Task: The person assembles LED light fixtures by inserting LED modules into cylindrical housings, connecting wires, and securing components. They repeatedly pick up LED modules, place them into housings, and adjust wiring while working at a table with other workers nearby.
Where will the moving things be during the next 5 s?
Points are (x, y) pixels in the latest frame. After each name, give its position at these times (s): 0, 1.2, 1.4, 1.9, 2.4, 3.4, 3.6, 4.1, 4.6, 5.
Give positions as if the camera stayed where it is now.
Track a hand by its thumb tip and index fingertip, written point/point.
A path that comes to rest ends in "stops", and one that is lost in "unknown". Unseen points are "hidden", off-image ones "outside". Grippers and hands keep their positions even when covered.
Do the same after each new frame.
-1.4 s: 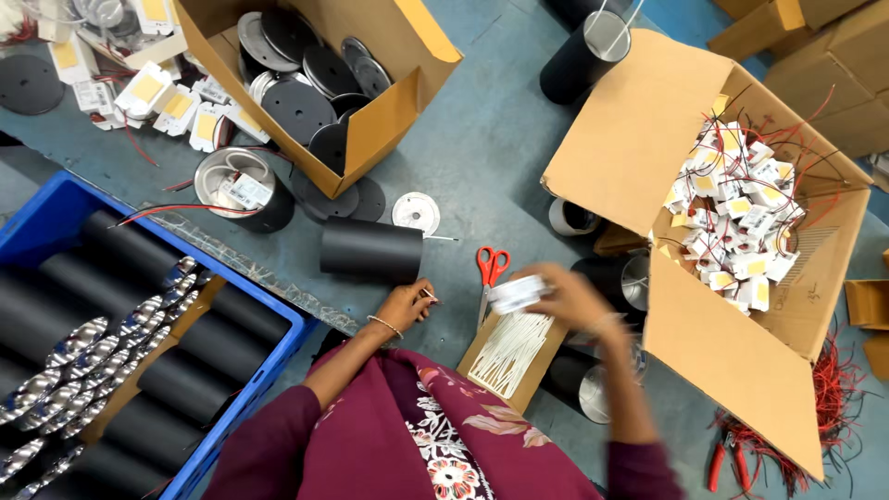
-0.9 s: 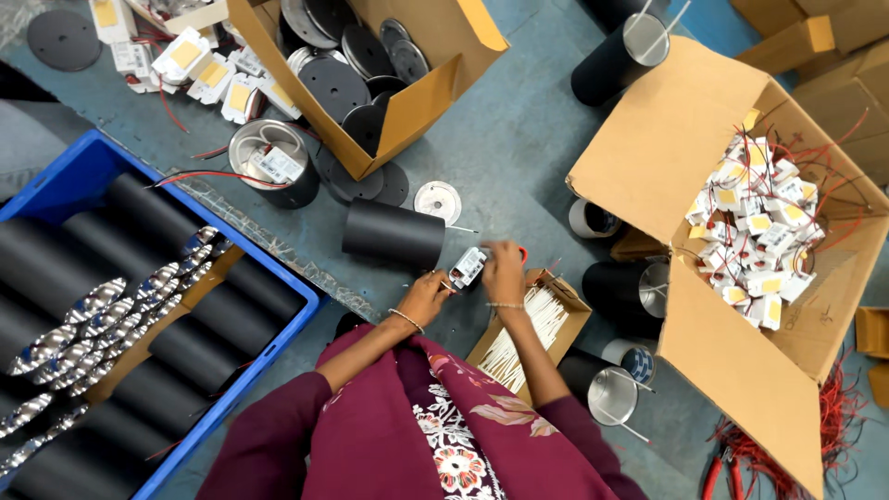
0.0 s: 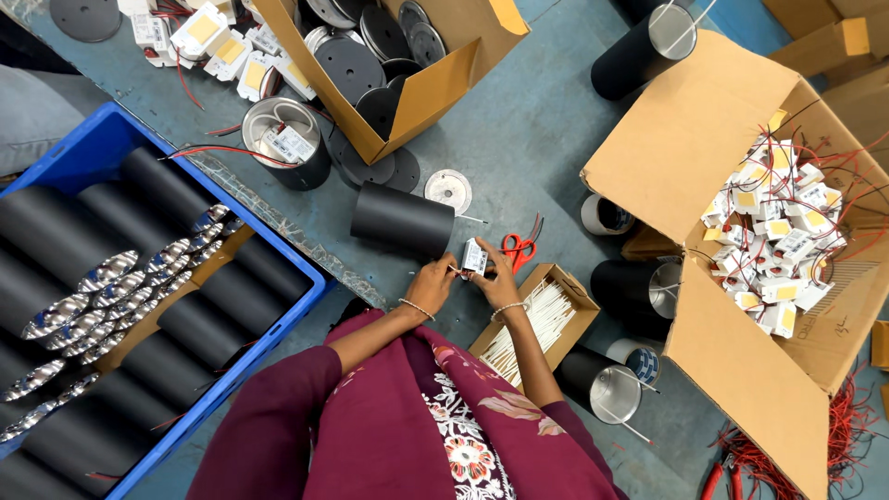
left hand: (454, 272)/(451, 265) (456, 272)/(453, 268) (457, 272)/(455, 267) (456, 273)/(453, 268) (456, 265)/(462, 239) (452, 267)/(453, 266) stops
right hand: (472, 278)/(480, 240) (471, 279)/(479, 241) (471, 278)/(479, 242) (488, 244)/(497, 222) (470, 261)/(468, 256) (472, 269)/(477, 257) (469, 268)/(475, 260) (466, 267)/(470, 266) stops

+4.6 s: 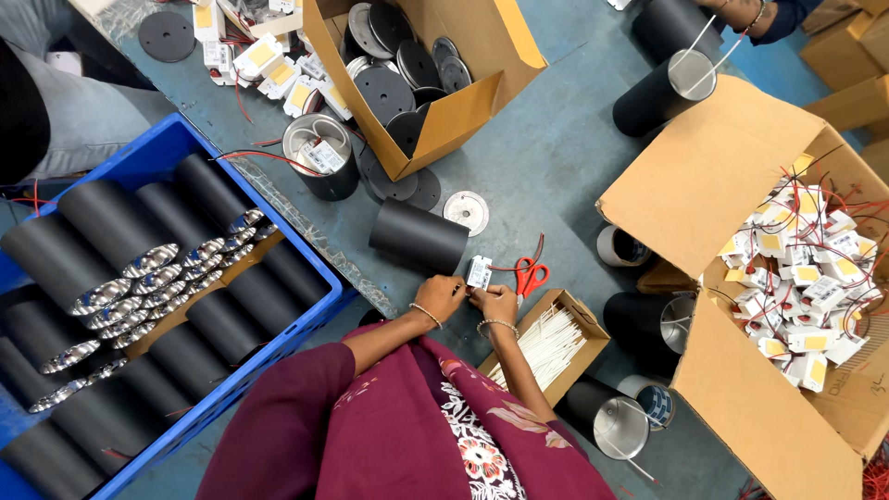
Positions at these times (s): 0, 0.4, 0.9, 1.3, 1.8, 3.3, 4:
white LED driver module with wires: (479, 272) (479, 273) (478, 273) (482, 270) (481, 271) (469, 266) (500, 261)
black cylindrical housing: (418, 236) (418, 236) (418, 236) (418, 236) (418, 236) (393, 231) (408, 259)
left hand: (463, 287)/(461, 287) (462, 288)/(462, 289) (469, 299)/(462, 291) (463, 291)/(461, 286) (466, 287)/(460, 286) (453, 229)/(457, 216) (407, 298)/(443, 233)
right hand: (476, 289)/(481, 288) (478, 289)/(482, 290) (474, 289)/(480, 293) (475, 272)/(480, 292) (471, 271)/(483, 289) (456, 251)/(478, 266) (489, 275)/(502, 259)

